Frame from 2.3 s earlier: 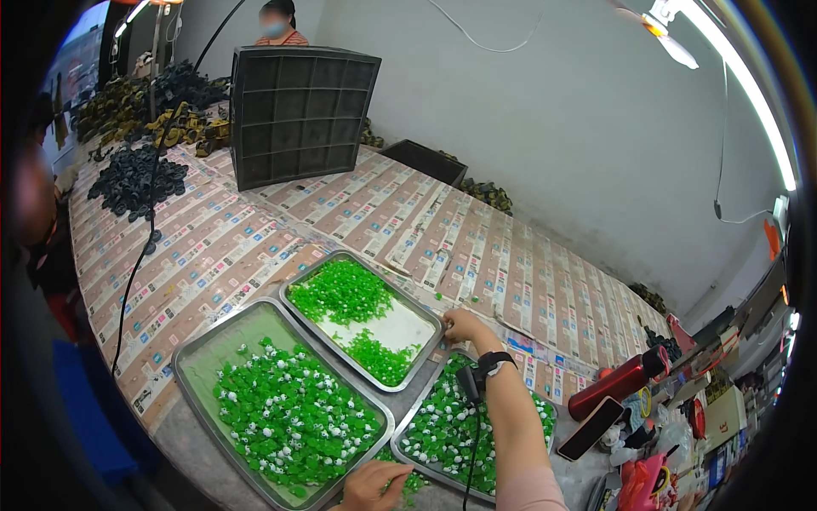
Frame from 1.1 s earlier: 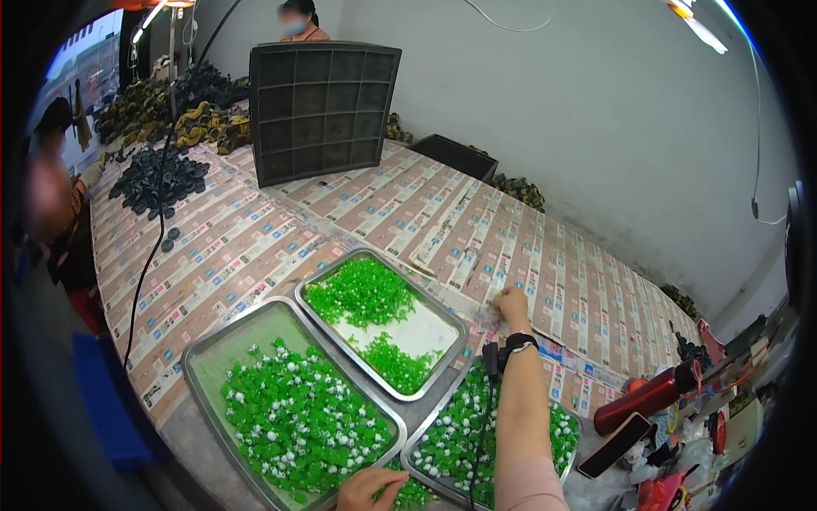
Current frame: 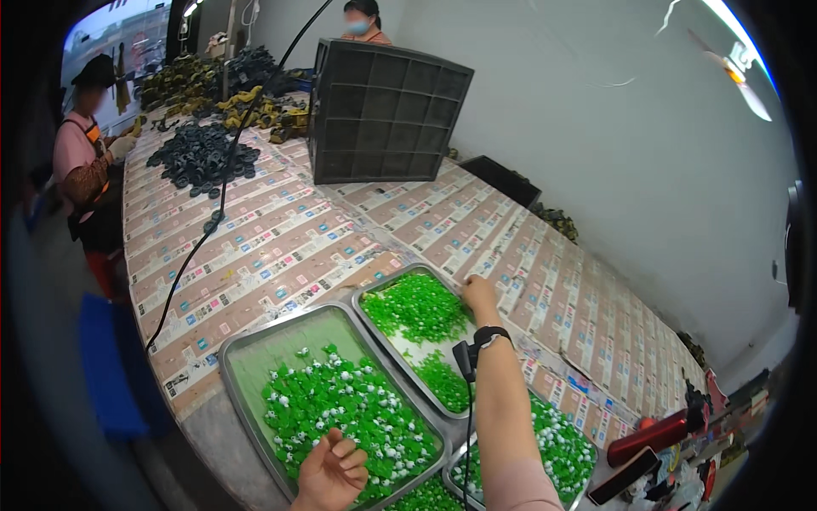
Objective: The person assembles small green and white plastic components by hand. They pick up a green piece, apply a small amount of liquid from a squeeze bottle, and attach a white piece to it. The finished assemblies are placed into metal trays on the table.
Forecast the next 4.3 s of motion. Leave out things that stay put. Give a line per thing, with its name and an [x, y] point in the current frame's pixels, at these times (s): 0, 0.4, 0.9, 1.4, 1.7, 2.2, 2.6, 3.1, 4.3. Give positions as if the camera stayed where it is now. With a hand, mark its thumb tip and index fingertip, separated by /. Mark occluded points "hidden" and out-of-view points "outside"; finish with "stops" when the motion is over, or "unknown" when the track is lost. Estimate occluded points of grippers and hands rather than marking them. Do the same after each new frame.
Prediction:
left hand: [319, 438]/[333, 434] [342, 438]/[355, 438] [352, 430]/[363, 436] [355, 433]/[365, 438] [368, 427]/[376, 438] [369, 426]/[381, 438] unknown
right hand: [466, 286]/[467, 285] [476, 288]/[482, 288] [428, 293]/[437, 280] [434, 299]/[440, 289] [444, 320]/[446, 309] [469, 367]/[467, 349] outside/[430, 494] outside outside

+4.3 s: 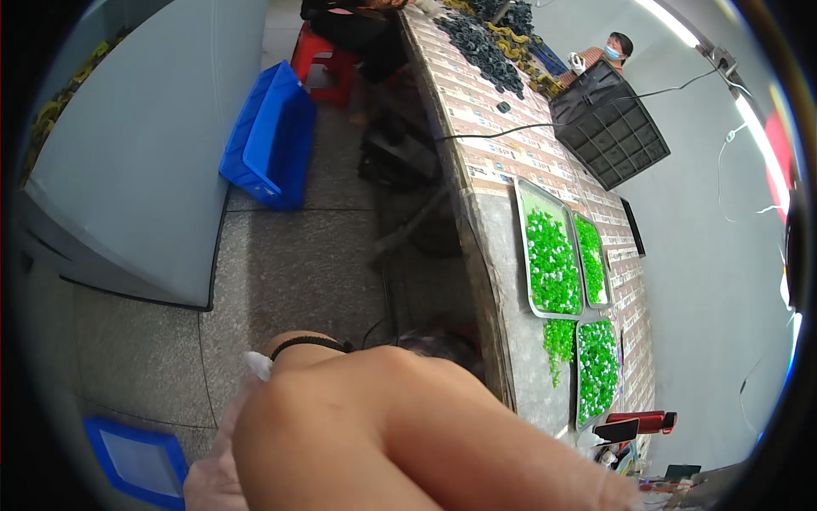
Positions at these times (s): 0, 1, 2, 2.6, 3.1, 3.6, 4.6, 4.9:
right hand: [548, 452]/[545, 455] [537, 451]/[535, 453] [532, 453]/[531, 456] [566, 405]/[574, 406] [567, 403]/[573, 406] [572, 395]/[576, 399] [577, 444]/[574, 446] [589, 417]/[596, 419]

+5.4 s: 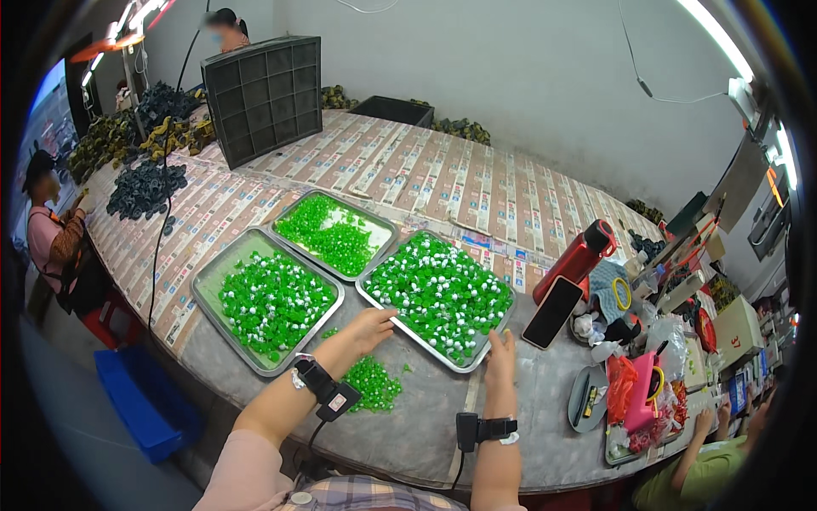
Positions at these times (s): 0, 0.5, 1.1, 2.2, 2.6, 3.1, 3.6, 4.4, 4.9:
left hand: [396, 310]/[394, 311] [395, 273]/[398, 274] [394, 309]/[397, 309] [389, 314]/[395, 312] [385, 323]/[392, 323] [377, 322]/[380, 321] [374, 319]/[372, 314] [332, 350]/[336, 336] [377, 323]/[365, 310]
right hand: [492, 333]/[504, 329] [457, 352]/[458, 348] [418, 369]/[417, 363] [432, 304]/[447, 296] [496, 281]/[506, 274] [501, 287]/[508, 283] [476, 308]/[488, 299] [502, 332]/[505, 326] [491, 350]/[499, 339]

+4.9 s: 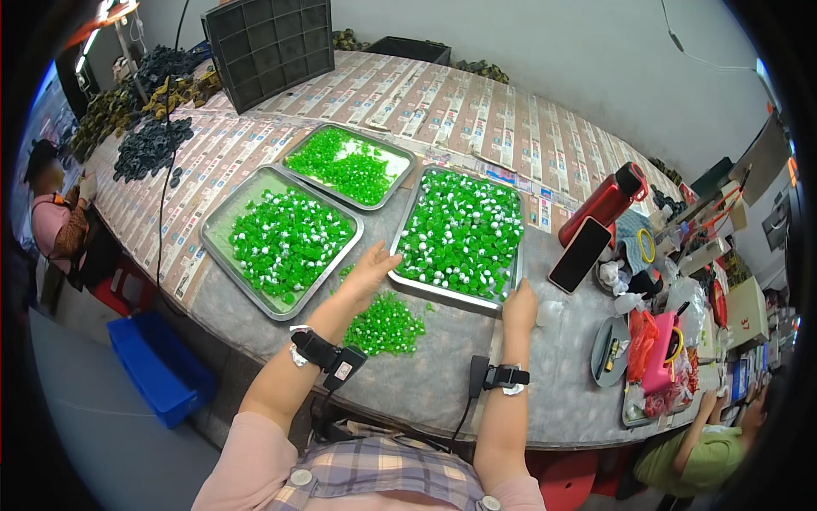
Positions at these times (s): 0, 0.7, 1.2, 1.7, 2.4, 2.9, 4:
translucent white squeeze bottle: [551, 313] [551, 313] [553, 313] [506, 351] [513, 334] [593, 361] [508, 355]
small green plastic piece: hidden hidden hidden [428, 347] [405, 327] [387, 322] [428, 348]
left hand: [398, 258]/[384, 246] [424, 313]/[426, 306] [422, 311]/[422, 307] [433, 330]/[433, 333] [395, 327]/[403, 324] [381, 314]/[387, 315] [420, 348]/[425, 346]
right hand: [514, 293]/[522, 281] [553, 328]/[564, 320] [544, 315]/[559, 309] [498, 361]/[500, 341] [503, 352]/[501, 327] [584, 388]/[578, 360] [505, 366]/[527, 352]

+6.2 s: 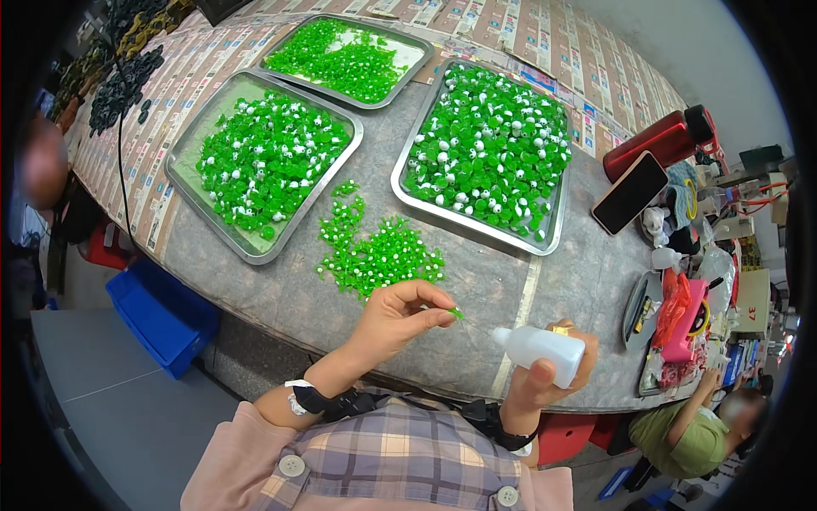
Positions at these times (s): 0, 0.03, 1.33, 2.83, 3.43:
translucent white squeeze bottle: [543, 353] [542, 353] [604, 284] stops
small green plastic piece: [456, 313] [456, 313] [446, 293] [465, 316] hidden
small white and green plastic piece: hidden hidden [539, 235] [472, 318] hidden
left hand: [445, 314]/[448, 307] [445, 314]/[449, 307] [438, 292]/[442, 286] [458, 319]/[458, 311] [335, 229]/[327, 212]
right hand: [543, 370]/[559, 342] [541, 369]/[558, 342] [540, 241]/[547, 232] [477, 322]/[476, 303] [460, 271]/[461, 260]

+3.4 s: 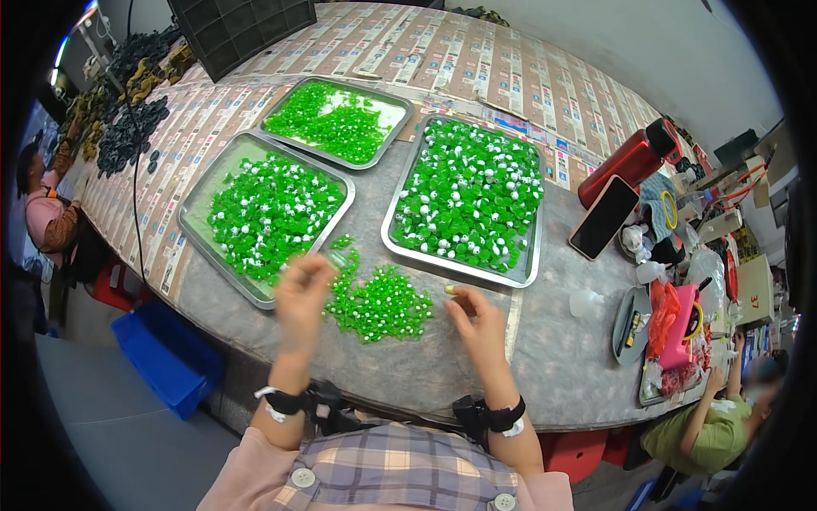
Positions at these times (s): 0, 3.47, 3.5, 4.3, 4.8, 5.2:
translucent white squeeze bottle: [583, 304] [583, 304] [583, 304] [587, 303] [627, 334] [544, 348]
small green plastic piece: hidden [454, 330] [455, 328] [427, 315] [429, 320] [442, 331]
left hand: [335, 277]/[327, 262] [448, 337]/[447, 327] [450, 336]/[448, 327] [414, 316]/[419, 310] [422, 318]/[428, 312] [434, 329]/[441, 325]

